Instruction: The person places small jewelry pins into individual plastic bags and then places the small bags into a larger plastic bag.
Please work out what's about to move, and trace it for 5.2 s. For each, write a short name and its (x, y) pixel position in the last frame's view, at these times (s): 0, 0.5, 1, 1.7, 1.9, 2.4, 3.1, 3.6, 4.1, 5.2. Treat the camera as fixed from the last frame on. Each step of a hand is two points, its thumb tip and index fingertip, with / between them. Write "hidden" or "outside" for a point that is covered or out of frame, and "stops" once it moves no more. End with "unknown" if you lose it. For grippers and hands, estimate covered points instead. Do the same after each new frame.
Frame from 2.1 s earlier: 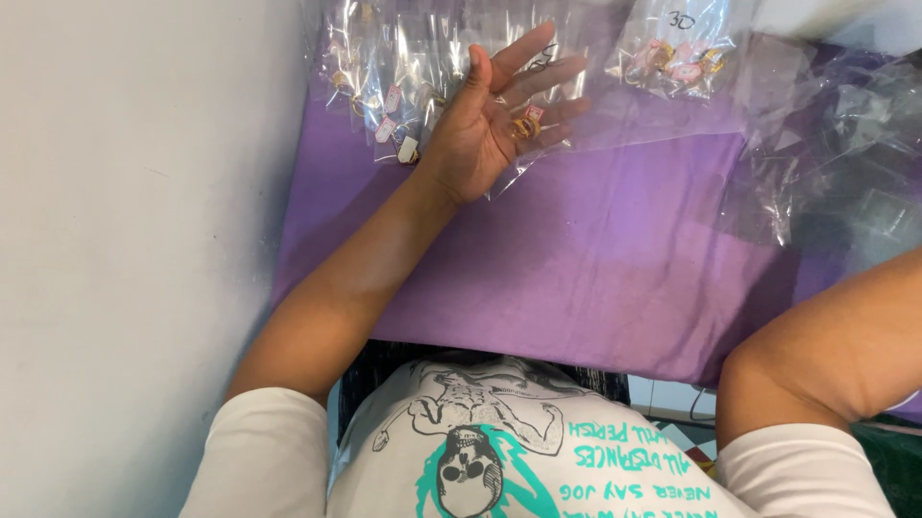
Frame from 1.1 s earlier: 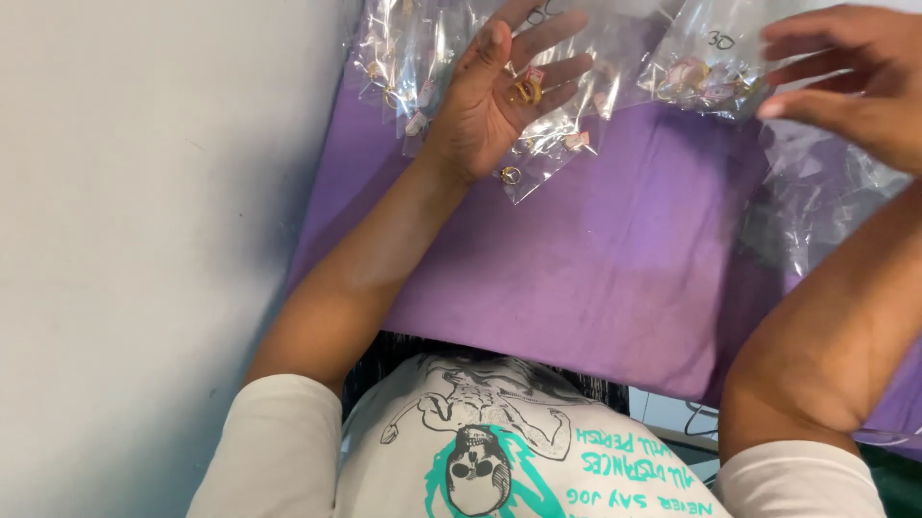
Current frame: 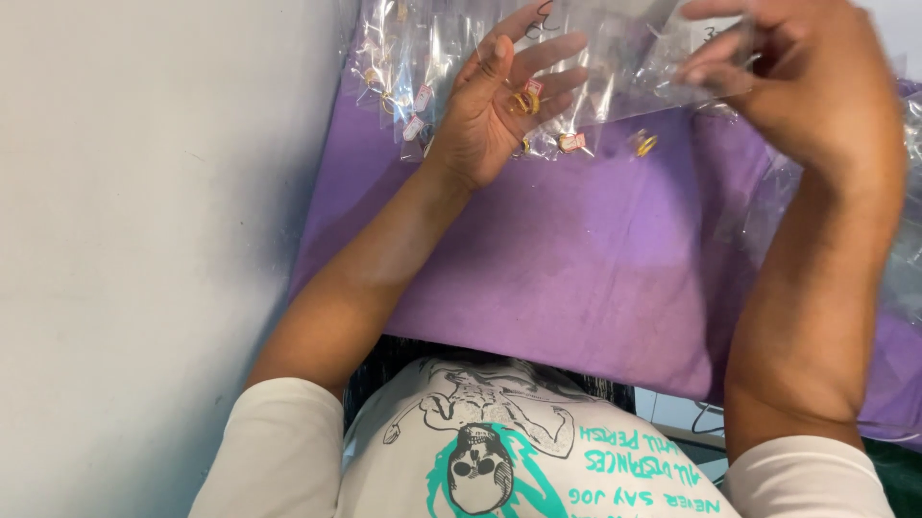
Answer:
large clear plastic bag marked 30: (619, 65) (640, 95) (645, 98) (639, 98) (638, 104) (639, 113) (646, 120) (639, 118) (649, 119) (637, 109)
small clear bag with gold ring: (666, 108) (703, 72) (740, 37) (626, 90) (605, 105) (599, 120) (602, 139) (596, 139) (621, 133) (608, 133)
left hand: (505, 42)/(543, 11) (538, 68)/(575, 44) (543, 68)/(580, 46) (546, 68)/(584, 45) (549, 70)/(587, 45) (566, 86)/(603, 59) (557, 76)/(612, 63) (555, 72)/(611, 62) (553, 68)/(609, 71) (558, 69)/(610, 61)

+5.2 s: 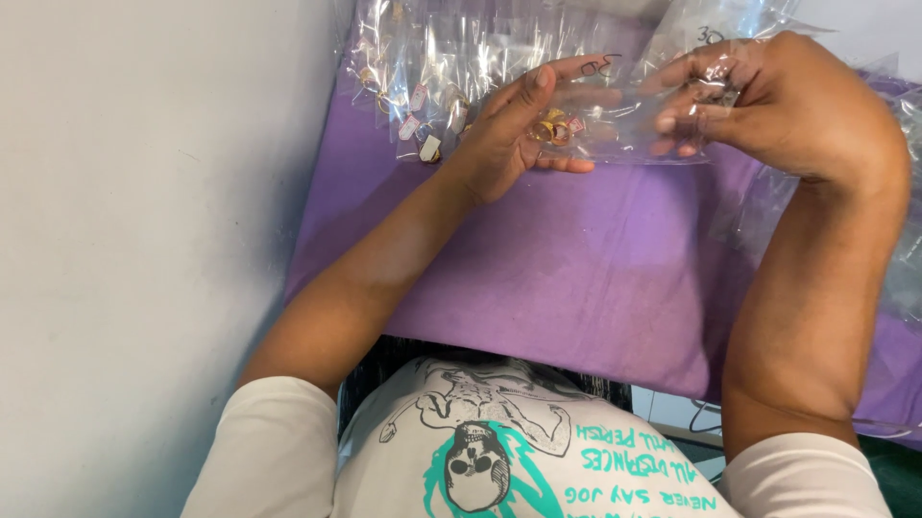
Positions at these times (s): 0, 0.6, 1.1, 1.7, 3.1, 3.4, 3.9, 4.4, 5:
large clear plastic bag marked 30: (631, 109) (623, 107) (622, 112) (627, 117) (634, 116) (634, 112) (633, 112) (616, 84) (554, 37)
left hand: (552, 69)/(604, 61) (546, 65)/(593, 62) (541, 61)/(598, 66) (553, 72)/(594, 69) (569, 90)/(617, 53) (566, 84)/(618, 54) (569, 89)/(617, 58) (533, 53)/(584, 27) (463, 21)/outside
right hand: (668, 118)/(646, 99) (673, 91)/(640, 83) (640, 112)/(632, 112) (634, 133)/(617, 105) (640, 129)/(622, 118) (654, 126)/(635, 116) (639, 124)/(624, 118) (688, 76)/(664, 50) (629, 105)/(618, 72)

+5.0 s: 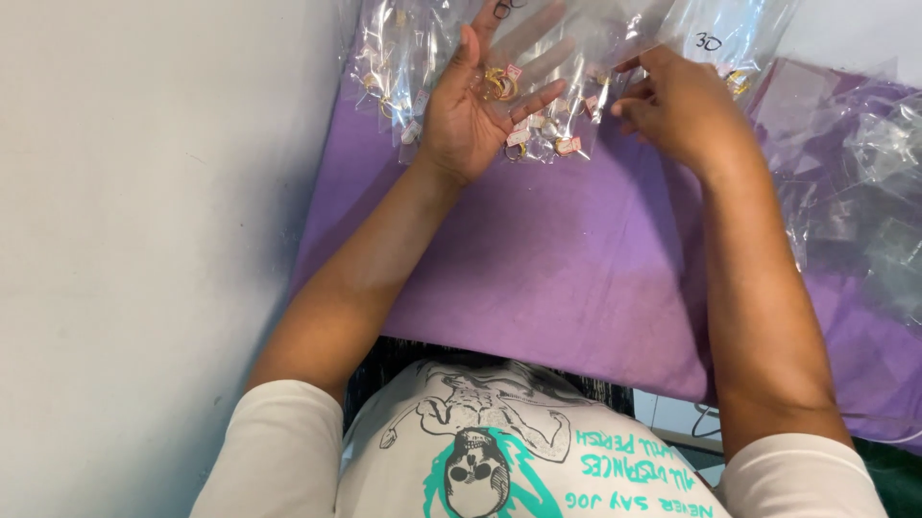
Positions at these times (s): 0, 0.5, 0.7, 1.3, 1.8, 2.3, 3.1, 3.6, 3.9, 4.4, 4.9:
large clear plastic bag marked 30: (555, 43) (563, 41) (580, 54) (609, 67) (617, 79) (623, 85) (628, 102) (632, 103) (633, 110) (635, 100) (561, 48)
small clear bag with pink-tagged jewelry: (579, 115) (601, 104) (650, 74) (779, 10) (680, 32) (642, 79) (597, 124) (598, 128) (596, 130) (597, 119) hidden
left hand: (466, 27)/outside (471, 29)/outside (483, 38)/outside (508, 52)/(561, 17) (517, 59)/(574, 32) (521, 62)/(584, 41) (540, 72)/(603, 51) (542, 77)/(610, 54) (547, 85)/(585, 97) (552, 83)/(598, 69) (490, 39)/(530, 9)
right hand: (630, 110)/(618, 77) (620, 118)/(616, 120) (675, 82)/(662, 31) outside (746, 18)/(738, 17) (681, 64)/(696, 45) (661, 109)/(662, 101) (677, 108)/(662, 100) (677, 107)/(649, 106) (673, 91)/(657, 84) outside/(762, 15)

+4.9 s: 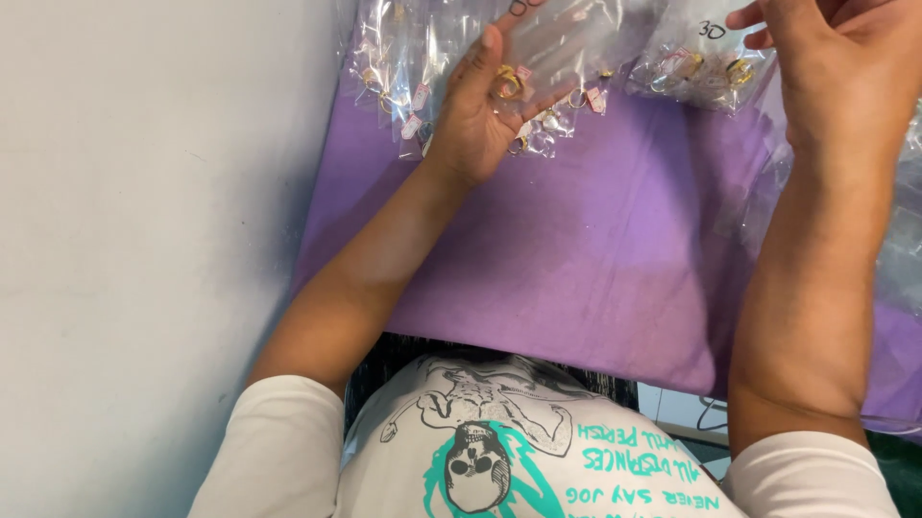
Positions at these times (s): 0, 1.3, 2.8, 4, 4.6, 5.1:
large clear plastic bag marked 30: (562, 40) (583, 50) (625, 76) (638, 93) (638, 85) (637, 94)
small clear bag with tagged gold jewelry: (602, 75) hidden (641, 42) (602, 62) (622, 66) (587, 102)
left hand: (490, 32)/(530, 1) (508, 43)/(546, 14) (542, 74)/(577, 61) (564, 67)/(600, 14) (545, 59)/(590, 23) (551, 66)/(596, 22)
right hand: outside/(766, 4) outside/(895, 42) (677, 58)/(695, 44) (670, 57)/(671, 49) (705, 44)/(705, 51) (695, 85)/(669, 80)

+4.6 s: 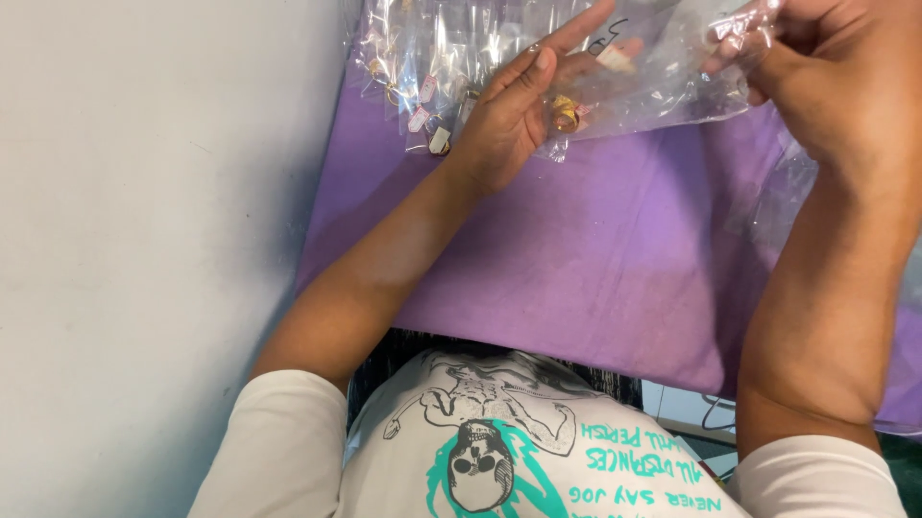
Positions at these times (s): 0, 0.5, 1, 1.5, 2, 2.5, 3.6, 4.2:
large clear plastic bag marked 30: (651, 78) (650, 87) (600, 52) (554, 30) (571, 42) (621, 74) (637, 71) (645, 85)
small clear bag with tagged gold jewelry: (634, 58) (598, 96) hidden hidden hidden hidden hidden hidden
small clear bag with pale-tagged jewelry: hidden hidden hidden (575, 78) hidden hidden (676, 51) (634, 87)
left hand: (556, 51)/(603, 13) (563, 57)/(609, 12) (502, 23)/(563, 11) (450, 12)/outside (474, 18)/outside (505, 27)/(578, 15) (522, 36)/(593, 14) (542, 45)/(615, 22)
right hand: (721, 35)/(721, 43) (709, 78)/(683, 72) (713, 26)/(704, 32) (558, 114)/(596, 60) (825, 18)/outside unknown

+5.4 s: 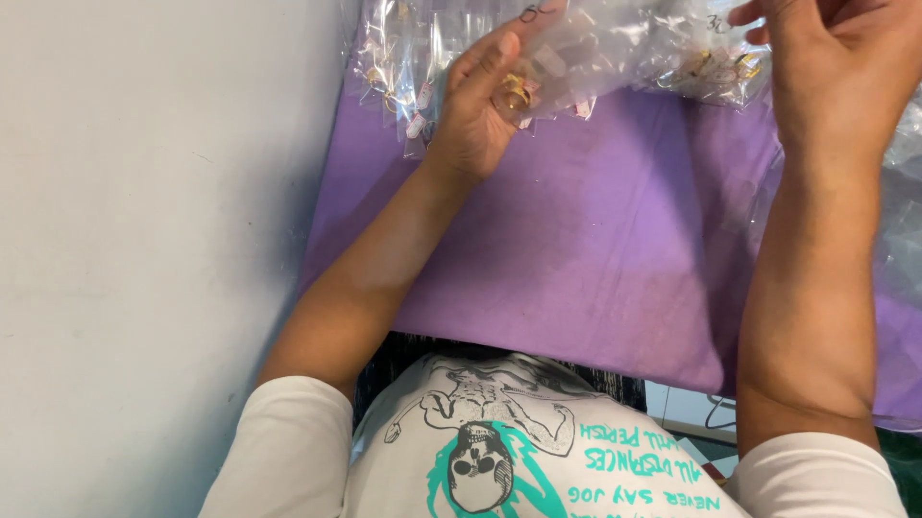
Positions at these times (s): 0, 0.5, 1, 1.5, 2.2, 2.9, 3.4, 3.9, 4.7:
large clear plastic bag marked 30: (579, 55) (561, 39) (575, 49) (613, 68) (627, 80) (630, 86) (622, 79) (620, 85) (617, 92)
small clear bag with pale-tagged jewelry: (550, 60) (528, 48) (547, 59) (561, 85) (579, 96) hidden hidden hidden hidden
small clear bag with pink-tagged gold ring: hidden (608, 73) (789, 34) (785, 23) (659, 19) (621, 53) (638, 27) (592, 72) (571, 87)
left hand: (516, 40)/(549, 30) (490, 27)/outside (514, 37)/(548, 6) (531, 52)/(574, 54) (557, 70)/(584, 20) (572, 80)/(588, 35) (567, 76)/(582, 26) (574, 78)/(591, 34) (577, 85)/(600, 37)
right hand: outside/(753, 3) (611, 72)/(599, 76) outside outside (732, 4)/(758, 0) (712, 40)/(711, 21) (711, 24)/(712, 20) (628, 77)/(655, 61) (615, 76)/(637, 64)

